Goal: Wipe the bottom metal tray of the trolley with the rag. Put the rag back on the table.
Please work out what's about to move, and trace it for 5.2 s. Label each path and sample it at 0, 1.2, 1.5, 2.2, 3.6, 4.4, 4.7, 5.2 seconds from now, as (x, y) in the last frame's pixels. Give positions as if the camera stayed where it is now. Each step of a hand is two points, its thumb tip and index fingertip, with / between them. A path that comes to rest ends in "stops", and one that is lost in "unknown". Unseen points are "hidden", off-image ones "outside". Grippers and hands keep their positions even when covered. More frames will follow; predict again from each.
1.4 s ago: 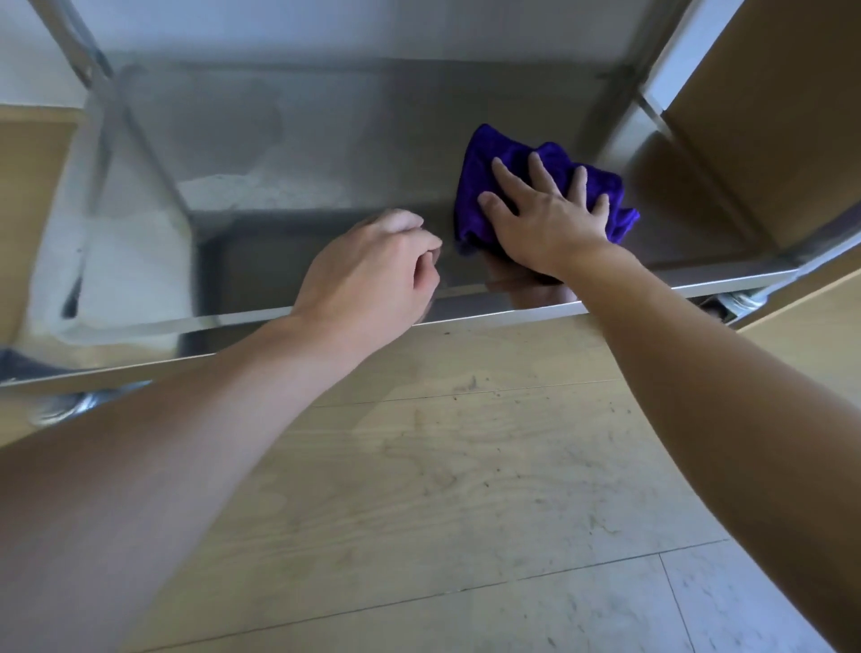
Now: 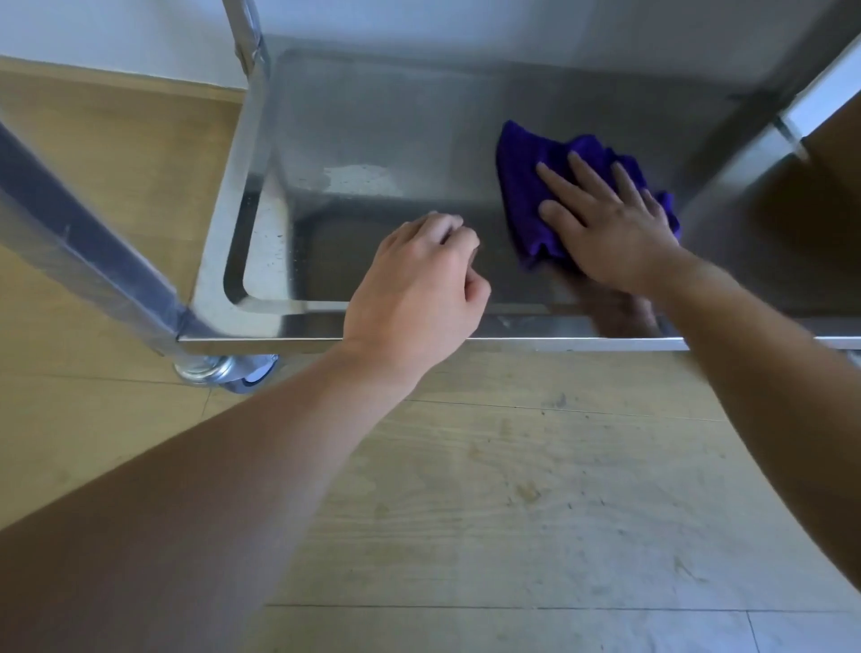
purple rag: (579, 197) (584, 237) (583, 244) (588, 210) hidden hidden hidden hidden
left hand: (461, 268)/(461, 267) (477, 220)/(458, 230) (536, 222)/(493, 211) (507, 178)/(528, 137) unknown
right hand: (545, 203)/(544, 163) (551, 221)/(544, 194) (636, 235)/(639, 206) (673, 196)/(677, 177) unknown

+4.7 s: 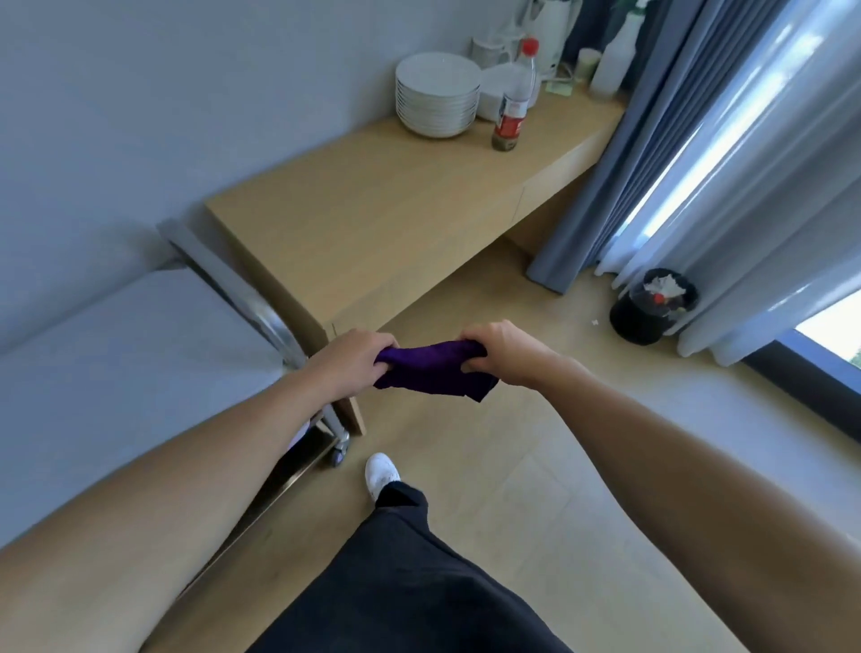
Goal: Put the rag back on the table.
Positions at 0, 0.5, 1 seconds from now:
purple rag: (435, 369) (367, 210) (346, 235)
left hand: (387, 363)/(399, 363) (330, 213)/(341, 213) (314, 274)/(317, 240)
right hand: (463, 366)/(456, 356) (401, 204)/(388, 202) (391, 232)/(358, 223)

